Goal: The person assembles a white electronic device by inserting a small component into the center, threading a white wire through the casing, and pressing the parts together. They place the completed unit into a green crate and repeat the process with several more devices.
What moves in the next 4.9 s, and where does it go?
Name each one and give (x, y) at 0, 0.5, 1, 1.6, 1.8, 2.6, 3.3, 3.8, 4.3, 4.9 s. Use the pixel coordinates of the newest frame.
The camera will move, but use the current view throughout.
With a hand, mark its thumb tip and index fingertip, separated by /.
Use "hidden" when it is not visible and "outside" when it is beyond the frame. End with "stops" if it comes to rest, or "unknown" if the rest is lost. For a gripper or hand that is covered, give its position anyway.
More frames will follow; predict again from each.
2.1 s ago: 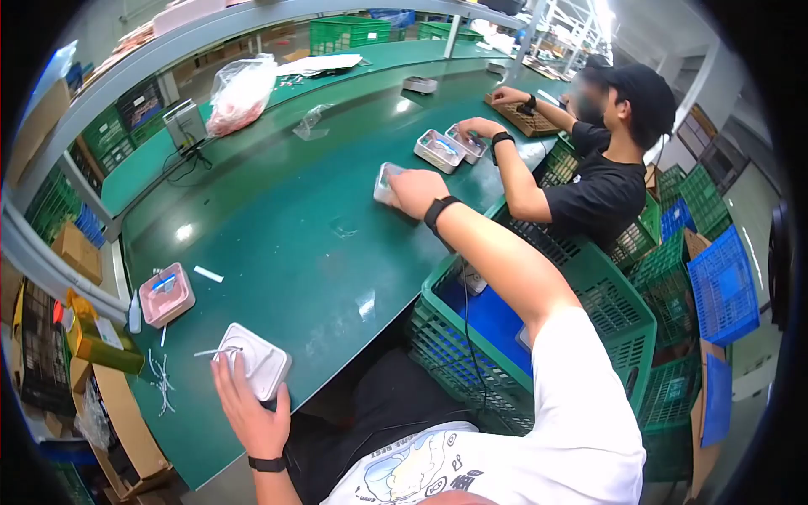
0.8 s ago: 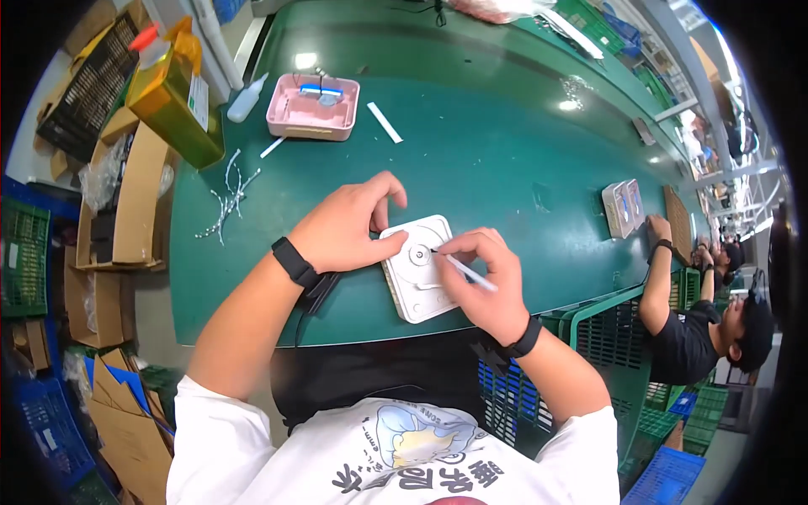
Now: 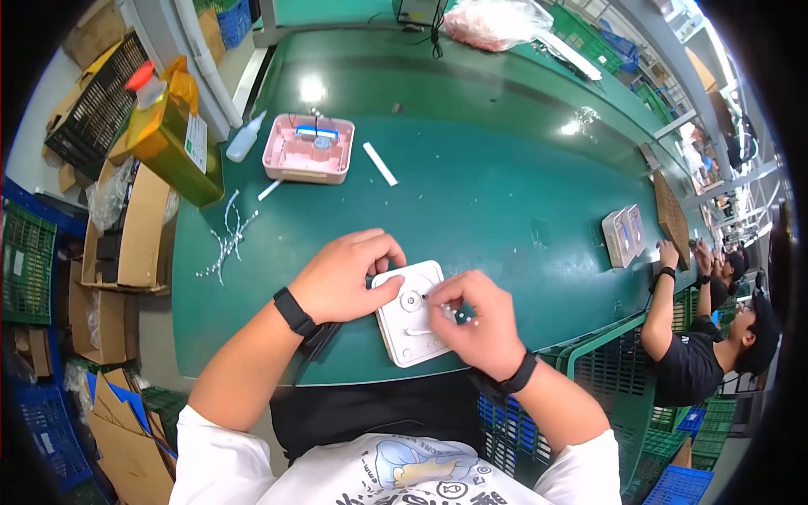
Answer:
left hand: (397, 282)/(395, 267) (393, 282)/(391, 269) (392, 277)/(392, 266) (395, 275)/(394, 264) (398, 275)/(396, 265) (420, 297)/(423, 286) (416, 297)/(418, 291) (407, 270)/(414, 259) (407, 276)/(415, 259) (407, 278)/(414, 262)
right hand: (434, 312)/(438, 304) (432, 308)/(439, 303) (428, 300)/(437, 293) (439, 301)/(438, 298) (436, 297)/(437, 296) (437, 293)/(448, 280) (437, 304)/(445, 297) (429, 301)/(439, 291) (426, 299)/(447, 287) (424, 305)/(433, 287)

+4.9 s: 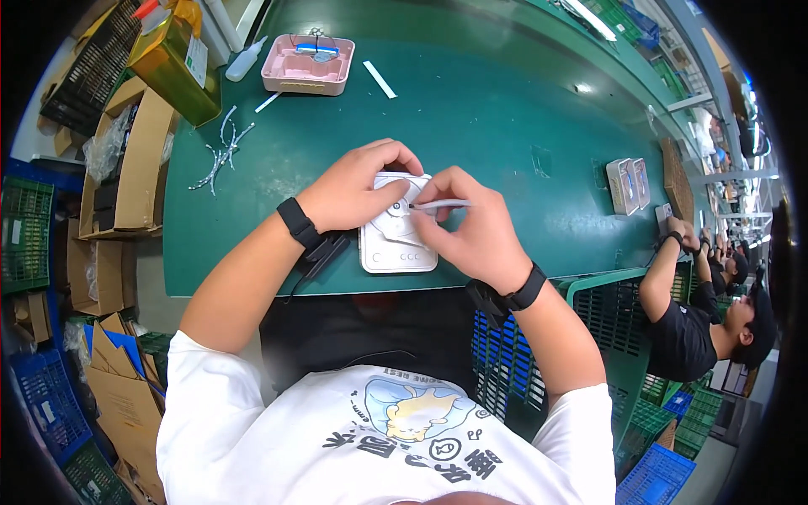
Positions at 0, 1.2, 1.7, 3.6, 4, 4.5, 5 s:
left hand: (404, 186)/(412, 171) (406, 184)/(415, 172) (408, 183)/(415, 172) (408, 181)/(415, 173) (407, 184)/(415, 171) (377, 194)/(370, 187) (369, 245)/(366, 230)
right hand: (420, 213)/(431, 194) (423, 212)/(427, 192) (424, 212)/(434, 191) (423, 212)/(424, 183) (420, 206)/(425, 178) (412, 207)/(408, 191) (412, 215)/(387, 200)

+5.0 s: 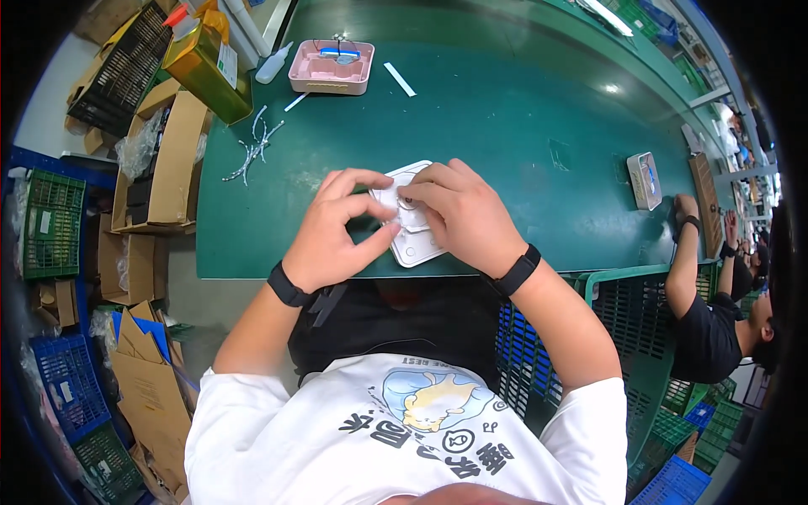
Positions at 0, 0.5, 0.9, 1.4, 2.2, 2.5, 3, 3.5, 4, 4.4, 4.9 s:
white square device casing: (413, 215) (406, 208) (417, 214) (416, 217) (410, 214) (408, 216) (398, 219) (397, 218) (400, 220) (395, 217) (378, 198)
left hand: (390, 232)/(387, 217) (413, 262)/(401, 190) (400, 268)/(404, 197) (397, 263)/(419, 211) (404, 230)/(404, 220) (407, 230)/(405, 221) (409, 226)/(394, 184) (399, 241)/(391, 193) (411, 225)/(394, 186) (400, 229)/(385, 189) (368, 213)/(375, 182)
right hand: (431, 204)/(407, 190) (401, 230)/(406, 217) (439, 213)/(445, 207) (430, 211)/(434, 201) (430, 225)/(443, 214) (431, 227)/(443, 215) (422, 224)/(446, 214) (416, 220)/(440, 214) (423, 214)/(442, 214) (417, 220)/(441, 215) (419, 229)/(427, 172)

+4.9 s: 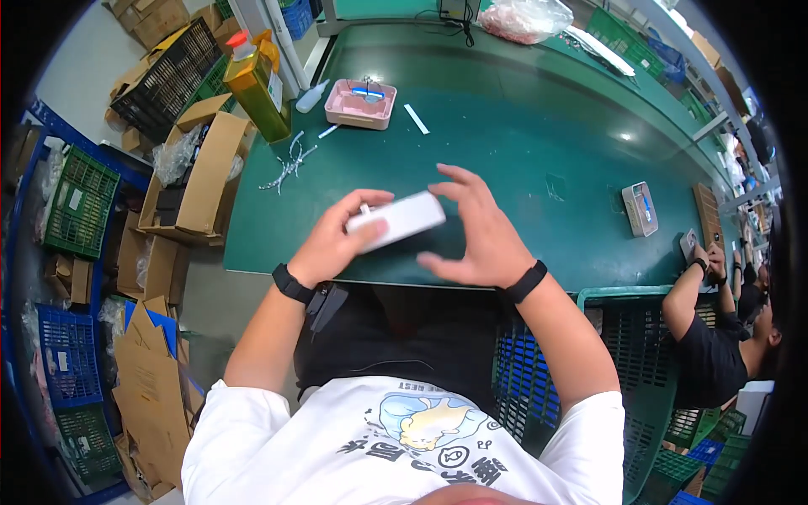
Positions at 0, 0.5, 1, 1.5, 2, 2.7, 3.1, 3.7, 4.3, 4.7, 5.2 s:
white square device casing: (395, 221) (526, 194) (640, 208) (641, 219) stops
white square device casing: hidden hidden (592, 324) (592, 324) (560, 341) (532, 359) (505, 387) (507, 382) (655, 350) (414, 165) (436, 185)
white square device casing: hidden hidden hidden (525, 411) (525, 411) (525, 411) (525, 411) (525, 411) (658, 392) (438, 226) (441, 245)
left hand: (385, 225)/(393, 202) (386, 229)/(402, 220) (404, 253)/(407, 238) (392, 259)/(394, 260) (387, 254)/(388, 252) (396, 260)/(400, 257) (398, 265)/(404, 262) (404, 266)/(409, 264) (417, 274)/(422, 272) (440, 294)/(440, 252) (432, 265)/(437, 207)
right hand: (428, 242)/(436, 192) (532, 229)/(555, 190) (643, 201)/(653, 203) (564, 348)/(570, 354) (536, 366)/(554, 360) (519, 374)/(542, 362) (514, 402)/(530, 389) (515, 380)/(517, 393) (674, 343)/(677, 340) (452, 142)/(442, 165) (462, 210)/(478, 226)

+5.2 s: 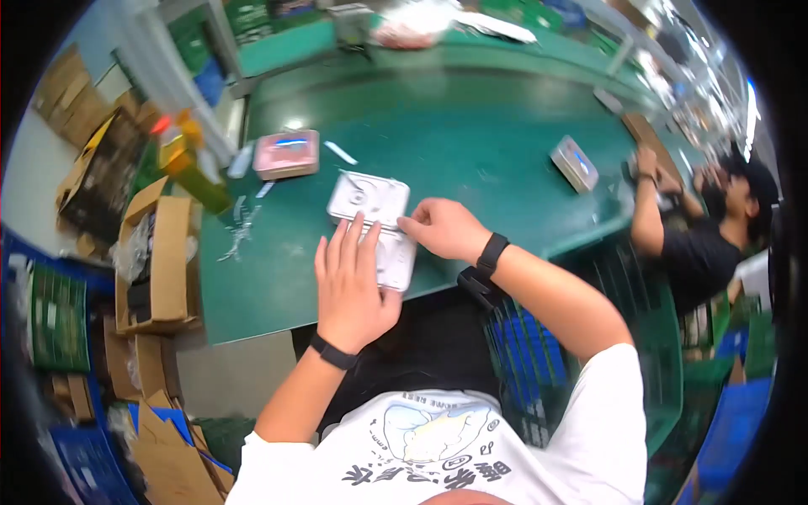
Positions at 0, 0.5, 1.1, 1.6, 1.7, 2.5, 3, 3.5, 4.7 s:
white square device casing: (389, 259) (289, 237) stops
white square device casing: (539, 408) (539, 408) (518, 413) (518, 416) (518, 416) (538, 405) (665, 302) (508, 158) (507, 206)
white square device casing: (546, 433) (546, 433) (546, 433) (546, 433) (546, 433) (554, 427) (637, 337) (525, 179) (546, 217)
left hand: (389, 281)/(373, 226) (332, 259)/(352, 231) (319, 230)/(322, 189) (318, 228)/(318, 187) (317, 229)/(318, 188) (325, 235)/(328, 194) (332, 247)/(334, 199) (357, 257)/(351, 203) (355, 261)/(353, 206)
right hand: (397, 220)/(418, 229) (582, 384)/(581, 401) (520, 409)/(534, 405) (517, 421)/(532, 408) (517, 423)/(532, 408) (534, 410)/(550, 397) (664, 307)/(673, 293) (520, 176)/(532, 148) (531, 211)/(520, 206)

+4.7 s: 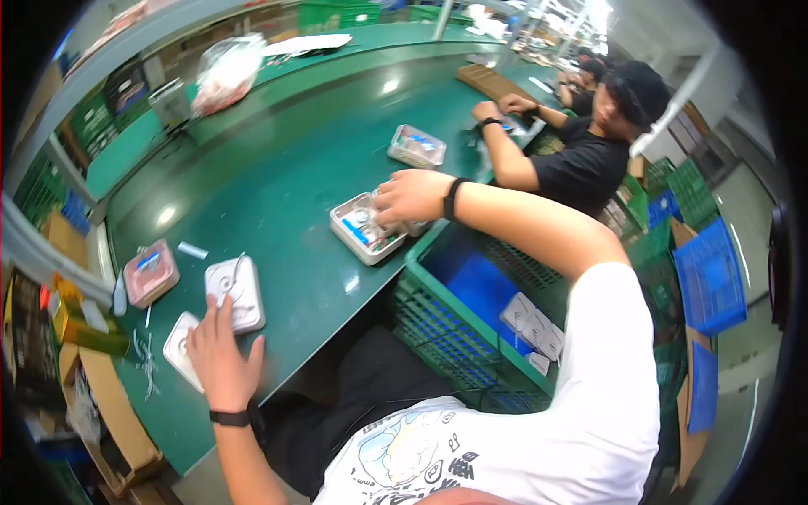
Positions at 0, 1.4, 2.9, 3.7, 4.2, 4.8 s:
white square device casing: (366, 227) (394, 163) stops
white square device casing: (410, 217) (415, 139) stops
white square device casing: (538, 364) (538, 364) (287, 299) (262, 310) (256, 313) (256, 313)
white square device casing: (552, 341) (552, 341) (552, 341) (552, 341) (554, 336) (538, 350)
white square device casing: (535, 327) (535, 327) (535, 327) (535, 327) (535, 327) (519, 332)
white square device casing: (519, 313) (519, 313) (519, 313) (519, 313) (519, 313) (503, 309)
left hand: (253, 346)/(224, 300) (229, 335)/(211, 295) (250, 351)/(221, 327) (255, 354)/(239, 310) (233, 359)/(221, 319) (238, 356)/(225, 316)
right hand: (394, 218)/(380, 219) (545, 278)/(558, 292) (308, 282)/(261, 291) (544, 327)/(548, 321) (530, 361)/(545, 321) (521, 371)/(529, 322)

